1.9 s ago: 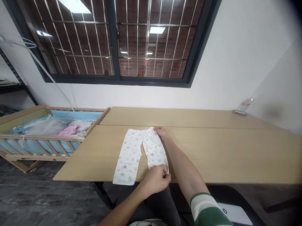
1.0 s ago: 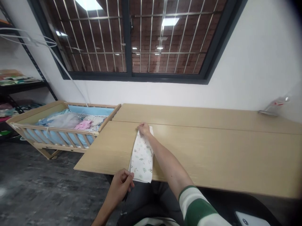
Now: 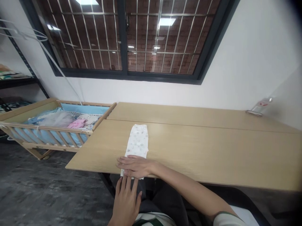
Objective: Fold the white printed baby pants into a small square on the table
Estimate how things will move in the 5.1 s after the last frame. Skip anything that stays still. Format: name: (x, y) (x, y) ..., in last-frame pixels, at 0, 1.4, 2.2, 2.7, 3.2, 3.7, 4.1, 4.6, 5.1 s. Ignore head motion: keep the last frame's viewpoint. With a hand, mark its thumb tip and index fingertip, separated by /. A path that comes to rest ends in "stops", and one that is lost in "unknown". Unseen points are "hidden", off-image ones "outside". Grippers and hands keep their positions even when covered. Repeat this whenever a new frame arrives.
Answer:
white printed baby pants: (137, 149) (137, 149) (153, 157) (157, 153) (153, 147) (154, 146) (154, 146) (154, 146) (154, 150)
left hand: (136, 189)/(138, 176) (156, 182)/(154, 166) (140, 183)/(149, 185) (148, 150)/(150, 148) (148, 132)/(149, 132) (160, 170)/(155, 158) (160, 172)/(155, 158) (160, 172)/(155, 157) (149, 167)/(147, 159)
right hand: (124, 173)/(116, 165) (149, 132)/(146, 126) (163, 183)/(154, 182) (166, 152)/(162, 149) (158, 135)/(158, 133) (144, 157)/(137, 148) (145, 150)/(141, 143) (150, 137)/(148, 130) (158, 168)/(155, 155)

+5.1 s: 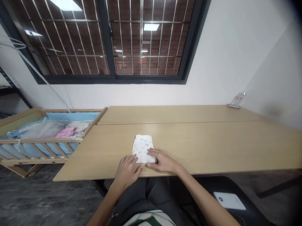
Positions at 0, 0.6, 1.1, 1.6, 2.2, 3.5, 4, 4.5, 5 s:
white printed baby pants: (143, 149) (145, 154) (145, 150) (143, 145) (143, 145) (143, 146) (142, 142) (140, 144) (140, 144)
left hand: (141, 166)/(139, 159) (135, 164)/(139, 158) (136, 152)/(134, 149) (143, 143)/(139, 136) (145, 149)/(138, 139) (140, 153)/(141, 143) (138, 147)/(139, 143) (136, 146)/(132, 141) (147, 160)/(143, 145)
right hand: (149, 166)/(146, 154) (154, 154)/(152, 156) (153, 146)/(155, 142) (143, 145)/(141, 135) (147, 144)/(147, 136) (146, 153)/(146, 139) (149, 144)/(146, 140) (138, 136)/(140, 129) (142, 133)/(142, 132)

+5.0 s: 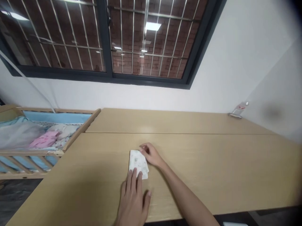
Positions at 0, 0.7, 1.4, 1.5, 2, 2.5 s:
left hand: (148, 191)/(144, 171) (145, 190)/(144, 170) (144, 193)/(142, 178) (142, 197)/(141, 184) (144, 203)/(141, 183) (128, 185)/(123, 182)
right hand: (141, 149)/(141, 147) (142, 150)/(139, 148) (138, 157)/(136, 147) (132, 179)/(124, 164) (137, 169)/(132, 157) (148, 152)/(146, 146)

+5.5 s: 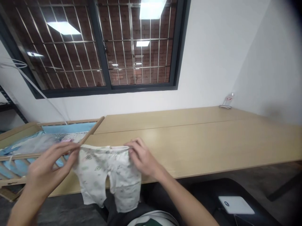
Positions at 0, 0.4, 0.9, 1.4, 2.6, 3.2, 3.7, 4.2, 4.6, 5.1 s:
white printed baby pants: (109, 173) (139, 163) (138, 165) (140, 157) (137, 156) (136, 157) (128, 158) (123, 162) stops
left hand: (82, 147)/(85, 142) (123, 136)/(125, 137) (133, 148)/(129, 143) (135, 139)/(131, 136) (171, 181)/(166, 177) (162, 174)/(163, 180) (146, 172)/(147, 182) (121, 182)/(120, 194) (114, 185)/(114, 196) (113, 186)/(110, 195)
right hand: (131, 150)/(124, 145) (151, 136)/(147, 132) (150, 144)/(147, 145) (149, 136)/(146, 132) (148, 133)/(149, 134) (148, 134)/(149, 132) (137, 129)/(138, 128) (126, 135)/(124, 132) (124, 137)/(123, 135) (123, 135)/(122, 135)

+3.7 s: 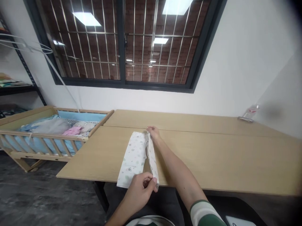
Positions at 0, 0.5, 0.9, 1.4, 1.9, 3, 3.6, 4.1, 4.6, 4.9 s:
white printed baby pants: (139, 158) (134, 160) (132, 161) (132, 160) (140, 152) (140, 152) (140, 152) (140, 152) (140, 152) (143, 157)
left hand: (157, 176)/(156, 187) (128, 180)/(126, 192) (120, 182)/(119, 192) (119, 182)/(115, 190) (137, 193)/(138, 179) (145, 187)/(144, 177) (145, 183)/(143, 173) (145, 184)/(146, 176) (134, 181)/(139, 176) (130, 184)/(140, 182)
right hand: (147, 129)/(148, 127) (134, 132)/(134, 129) (133, 134)/(131, 132) (132, 132)/(131, 132) (137, 141)/(135, 142) (133, 172)/(125, 164) (136, 145)/(134, 139) (142, 134)/(142, 129) (145, 155)/(141, 152) (153, 187)/(145, 180)

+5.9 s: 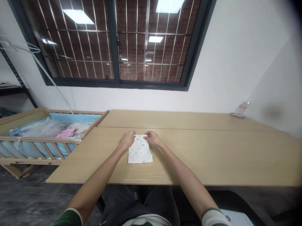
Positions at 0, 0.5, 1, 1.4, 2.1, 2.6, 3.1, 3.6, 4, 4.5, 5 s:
white printed baby pants: (140, 149) (138, 152) (138, 152) (138, 152) (138, 152) (141, 168) (144, 158) (143, 155) (143, 155) (143, 155) (144, 152)
left hand: (135, 135)/(136, 134) (149, 173)/(143, 161) (146, 175)/(141, 163) (146, 176)/(141, 163) (134, 168)/(137, 164) (130, 184)/(136, 180) (133, 161)/(135, 162) (132, 155)/(131, 156) (147, 159)/(142, 146) (144, 164)/(139, 151) (135, 157)/(137, 151)
right hand: (144, 137)/(144, 135) (131, 157)/(125, 149) (131, 154)/(127, 147) (134, 143)/(132, 136) (140, 144)/(137, 142) (153, 187)/(144, 176) (151, 165)/(150, 159) (150, 152)/(153, 148) (144, 157)/(143, 146) (146, 161)/(147, 148) (152, 158)/(146, 148)

